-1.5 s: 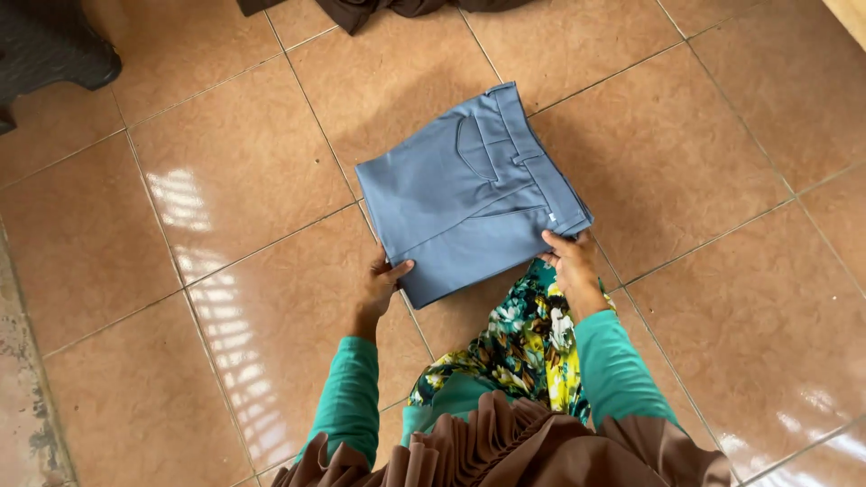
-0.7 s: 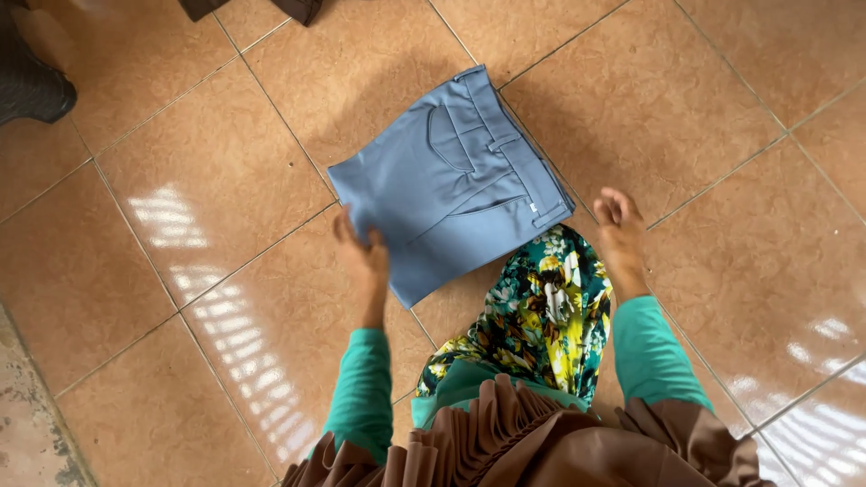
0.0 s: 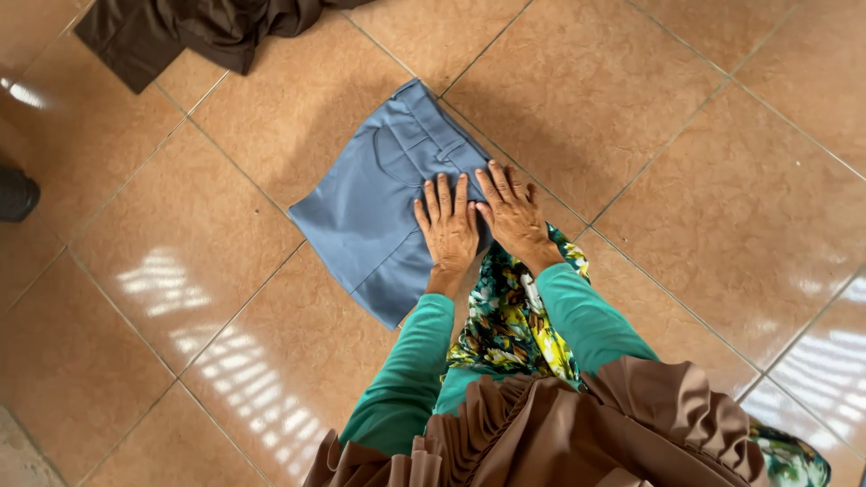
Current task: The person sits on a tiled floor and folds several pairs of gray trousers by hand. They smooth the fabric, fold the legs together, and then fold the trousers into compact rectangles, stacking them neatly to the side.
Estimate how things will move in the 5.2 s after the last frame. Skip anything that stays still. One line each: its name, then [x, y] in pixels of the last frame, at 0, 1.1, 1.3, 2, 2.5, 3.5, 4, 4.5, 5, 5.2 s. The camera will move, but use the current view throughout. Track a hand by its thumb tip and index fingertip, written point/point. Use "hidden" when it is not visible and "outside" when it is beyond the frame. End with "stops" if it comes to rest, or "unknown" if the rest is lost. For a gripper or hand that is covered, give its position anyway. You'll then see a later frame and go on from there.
left hand: [471, 204]/[462, 175] [677, 274]/[680, 253] [721, 307]/[728, 287] outside outside outside/[827, 457] outside outside/[838, 413] [855, 373]/[819, 346] [851, 346]/[811, 322]
right hand: [480, 204]/[479, 171] [685, 279]/[715, 262] [725, 314]/[757, 303] outside outside outside outside outside outside [793, 485]/[837, 464]

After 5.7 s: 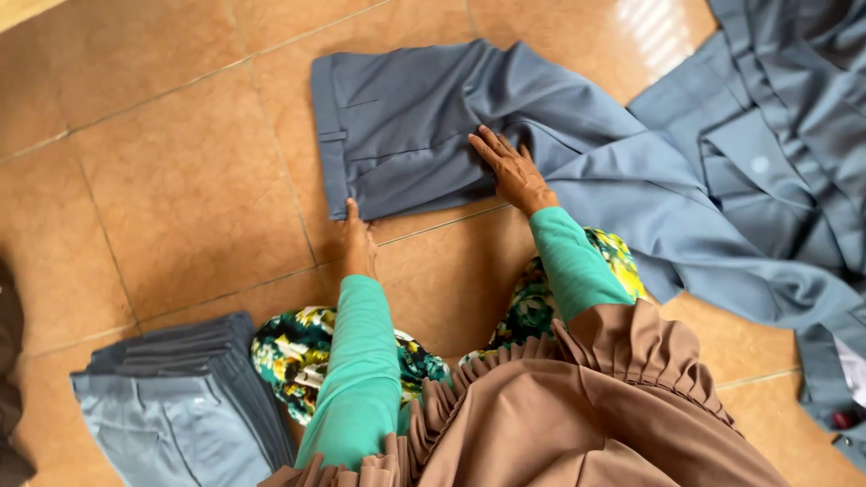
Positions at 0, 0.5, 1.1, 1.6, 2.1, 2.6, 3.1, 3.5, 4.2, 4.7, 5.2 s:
gray trousers: [555, 152] [454, 179] [434, 184] [434, 179] [324, 215] [312, 223] [296, 200] [311, 192] [321, 207] stops
left hand: [349, 192]/[343, 203] [263, 259]/[274, 284] [265, 263]/[285, 279] [381, 229]/[394, 246] [222, 267]/[244, 284] [327, 250]/[365, 251] [252, 199]/[283, 204] [233, 232]/[258, 222] [315, 258]/[312, 269] [316, 261]/[311, 271] [349, 256]/[332, 244]
right hand: [501, 188]/[473, 138] [453, 233]/[449, 215] [492, 260]/[489, 249] [472, 253]/[468, 234] [424, 237]/[412, 234] [422, 236]/[408, 232] [462, 211]/[462, 205] [476, 212]/[472, 214] [502, 211]/[512, 208] [495, 216]/[519, 210] [481, 210]/[498, 185]

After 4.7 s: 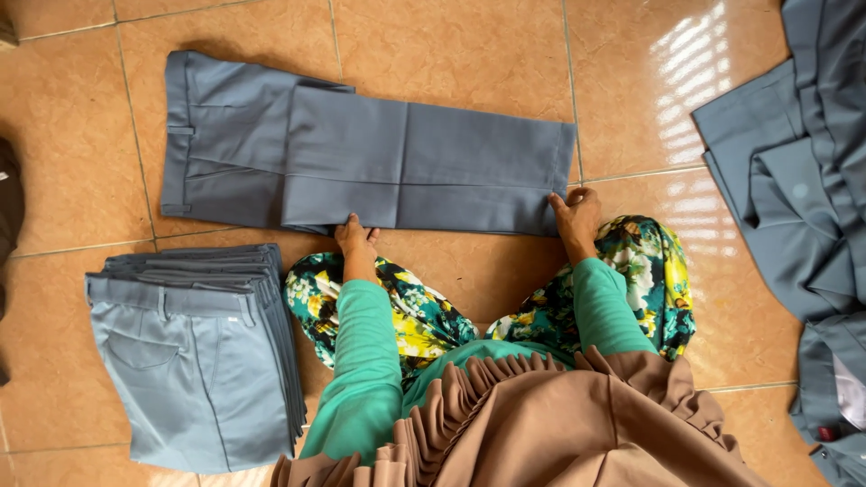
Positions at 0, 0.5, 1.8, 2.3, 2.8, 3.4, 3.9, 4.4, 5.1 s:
gray trousers: [368, 160] [371, 159] [397, 154] [433, 157] [481, 167] [465, 174] [459, 182] [464, 152] [475, 181]
left hand: [353, 212]/[343, 223] [397, 210]/[383, 194] [404, 192]/[394, 184] [441, 217]/[438, 193] [444, 179]/[459, 180] [404, 224]/[377, 212] [428, 216]/[412, 221] [488, 173]/[487, 176] [481, 250]/[456, 243]
right hand: [552, 195]/[574, 193] [540, 186]/[558, 166] [564, 186]/[579, 170] [586, 167]/[595, 145] [487, 180]/[493, 140] [511, 260]/[516, 214] [517, 255]/[520, 208] [498, 244]/[489, 243] [528, 191]/[533, 192]

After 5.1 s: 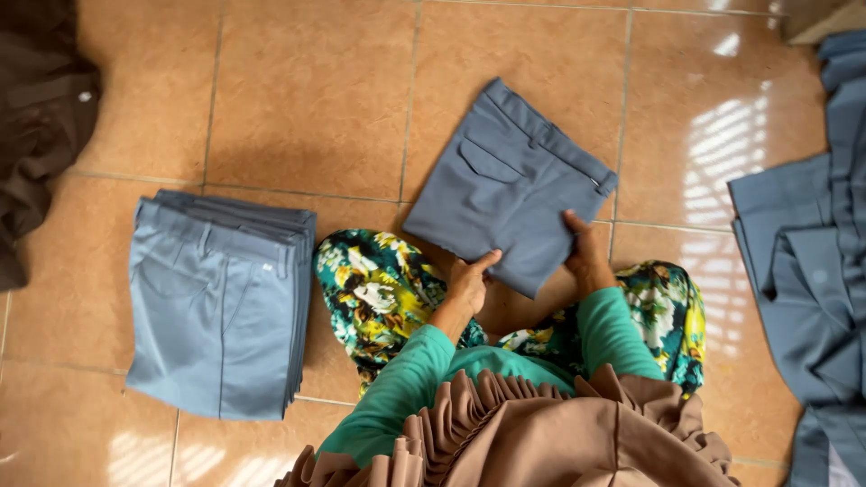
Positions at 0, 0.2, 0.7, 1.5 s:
gray trousers: [511, 187] [508, 206] [269, 203] [203, 315]
left hand: [505, 249]/[480, 241] [495, 257]/[477, 245] [223, 315]/[196, 286] [183, 379]/[138, 382]
right hand: [559, 206]/[562, 211] [578, 184]/[583, 183] [340, 127]/[349, 97] [291, 243]/[277, 222]

